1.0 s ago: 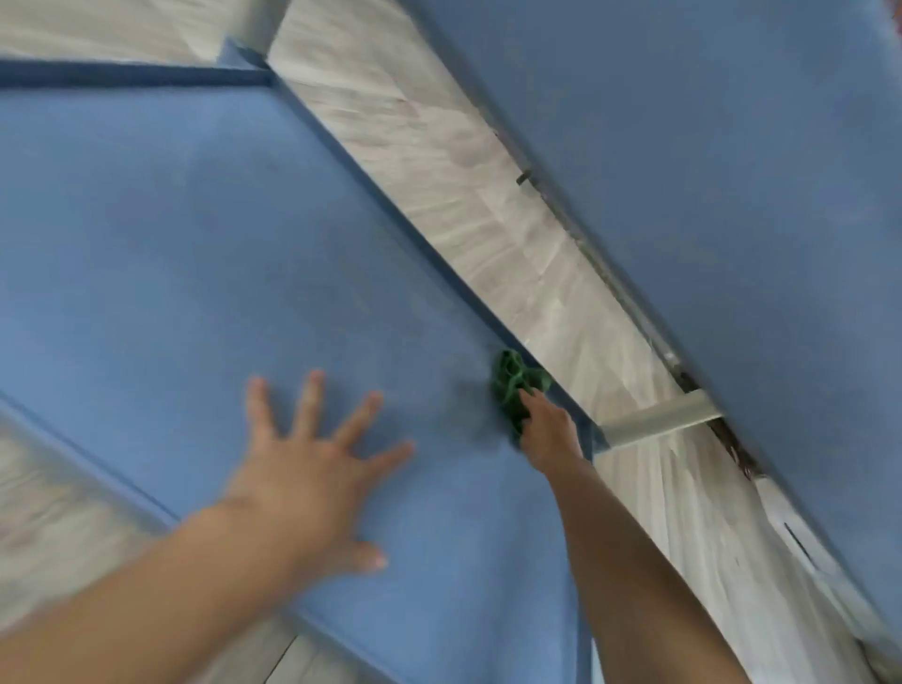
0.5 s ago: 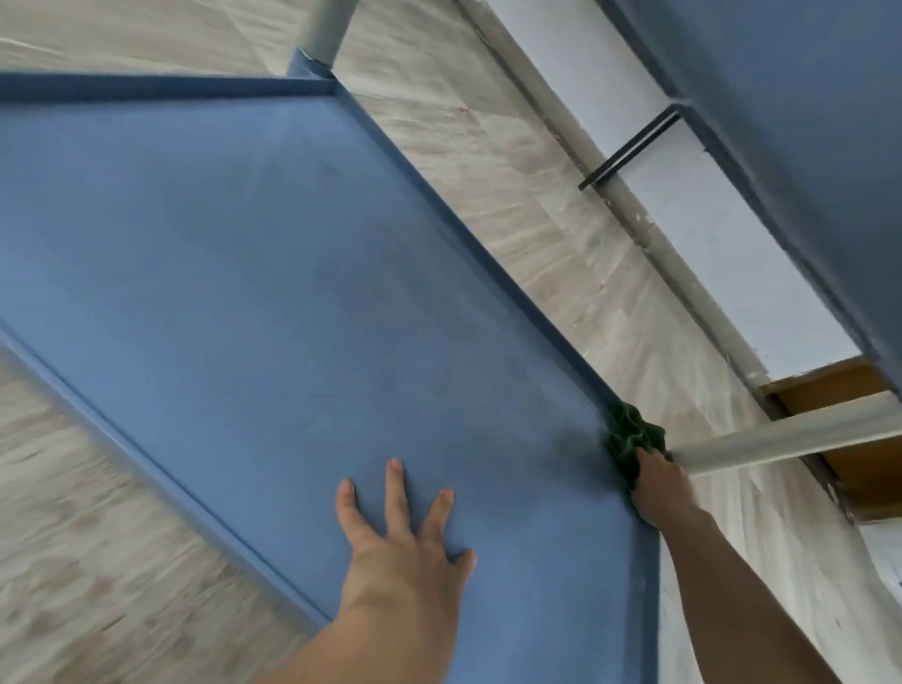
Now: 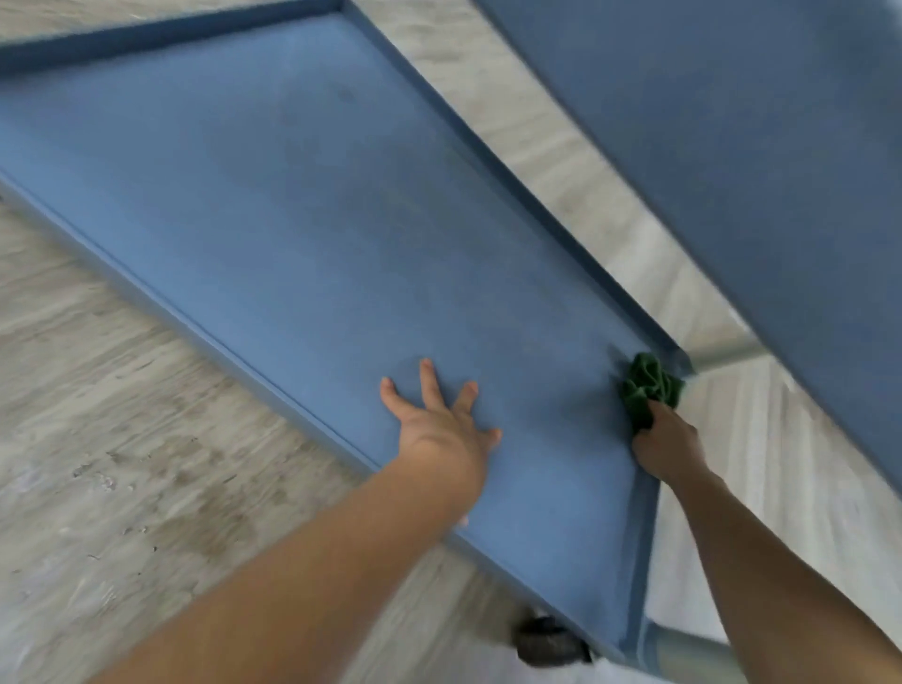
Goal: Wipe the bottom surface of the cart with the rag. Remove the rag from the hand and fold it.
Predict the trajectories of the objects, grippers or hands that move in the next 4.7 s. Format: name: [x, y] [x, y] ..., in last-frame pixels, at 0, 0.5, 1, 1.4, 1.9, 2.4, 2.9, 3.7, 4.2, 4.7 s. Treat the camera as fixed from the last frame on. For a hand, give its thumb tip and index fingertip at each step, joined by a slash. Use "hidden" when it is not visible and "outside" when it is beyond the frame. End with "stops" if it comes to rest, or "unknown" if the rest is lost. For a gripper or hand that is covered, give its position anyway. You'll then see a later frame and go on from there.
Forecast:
green rag: [648, 388] [618, 580] [432, 568] outside hidden hidden hidden hidden hidden hidden
left hand: [462, 506]/[496, 420] [472, 523]/[496, 426] [406, 460]/[427, 425] outside/[99, 66] unknown
right hand: [648, 425]/[647, 406] [623, 663]/[621, 623] [430, 592]/[439, 529] outside unknown

